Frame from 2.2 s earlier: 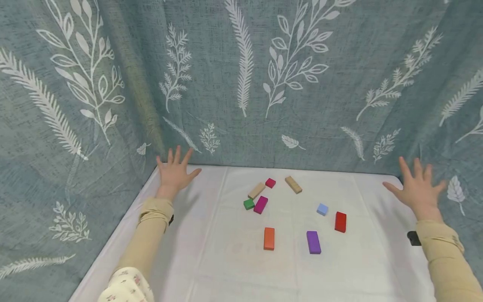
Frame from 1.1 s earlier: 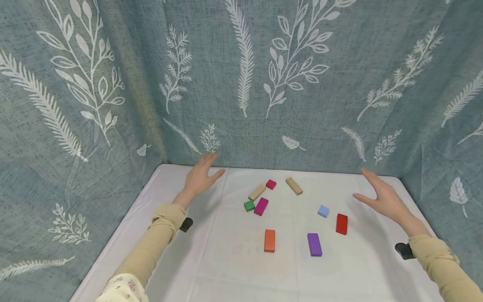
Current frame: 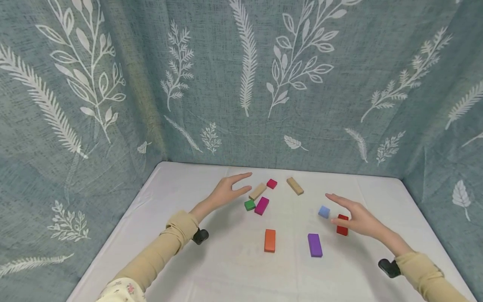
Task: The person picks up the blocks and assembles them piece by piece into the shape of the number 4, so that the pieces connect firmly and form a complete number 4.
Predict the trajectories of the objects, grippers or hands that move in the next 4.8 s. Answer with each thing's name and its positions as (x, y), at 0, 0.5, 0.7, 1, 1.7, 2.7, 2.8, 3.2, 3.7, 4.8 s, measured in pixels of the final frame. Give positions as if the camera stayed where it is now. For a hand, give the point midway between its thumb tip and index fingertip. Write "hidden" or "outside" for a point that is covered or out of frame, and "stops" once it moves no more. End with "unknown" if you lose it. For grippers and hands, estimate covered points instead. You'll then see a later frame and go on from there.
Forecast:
orange rectangular block: (270, 241) (270, 241) (270, 241) (270, 241) (270, 241) (271, 241) (271, 241) (271, 241) (274, 239) (289, 227)
left hand: (242, 179) (255, 196) (258, 202) (260, 215) (260, 235) (260, 238) (260, 238) (260, 238) (263, 236) (279, 224)
right hand: (316, 207) (311, 215) (309, 219) (306, 227) (303, 240) stops

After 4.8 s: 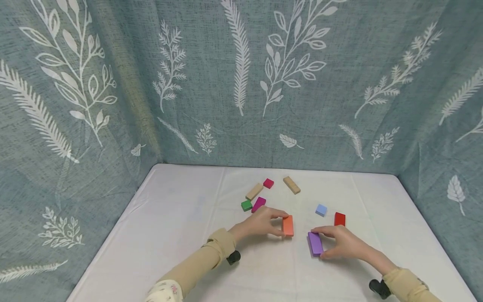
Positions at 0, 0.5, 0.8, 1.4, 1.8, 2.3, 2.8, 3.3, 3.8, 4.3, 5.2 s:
purple rectangular block: (315, 243) (315, 243) (312, 242) (305, 241) (301, 243) (297, 245) stops

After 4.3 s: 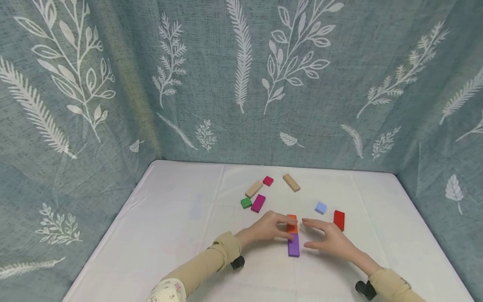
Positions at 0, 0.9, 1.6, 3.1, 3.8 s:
right hand: (291, 231) (304, 210) (311, 201) (310, 207) (310, 205)

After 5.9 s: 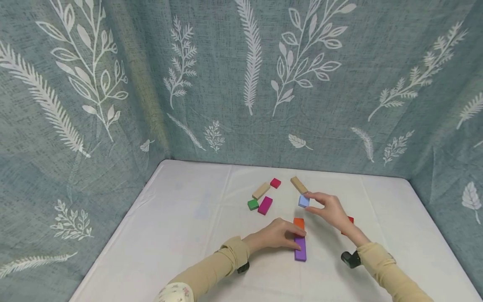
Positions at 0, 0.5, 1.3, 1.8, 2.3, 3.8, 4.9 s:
light blue square block: (304, 201) (301, 205) (300, 212) stops
right hand: (293, 200) (290, 205) (289, 210) (288, 211) (287, 212) (288, 210) (309, 200)

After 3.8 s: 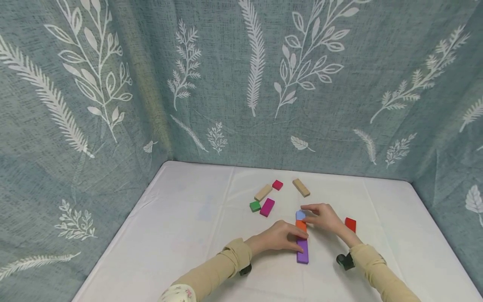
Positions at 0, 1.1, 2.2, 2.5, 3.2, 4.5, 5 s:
red rectangular block: (350, 226) (350, 226) (350, 226) (350, 226) (349, 228) (347, 222) (348, 215)
right hand: (290, 212) (311, 201) (344, 213) (343, 222) (338, 225) (335, 221) (335, 213)

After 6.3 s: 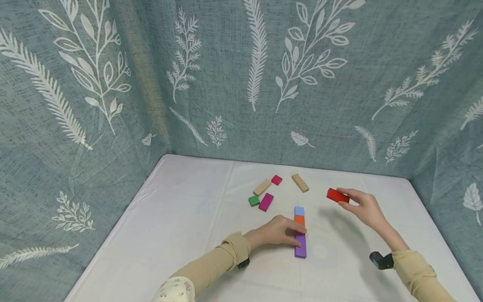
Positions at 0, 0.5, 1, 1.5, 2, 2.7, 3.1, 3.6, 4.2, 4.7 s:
red rectangular block: (338, 196) (331, 198) (324, 204) (318, 209) (315, 212) stops
right hand: (326, 195) (319, 197) (311, 202) (306, 206) (303, 209) (300, 211) (300, 210) (300, 211) (300, 211) (298, 204)

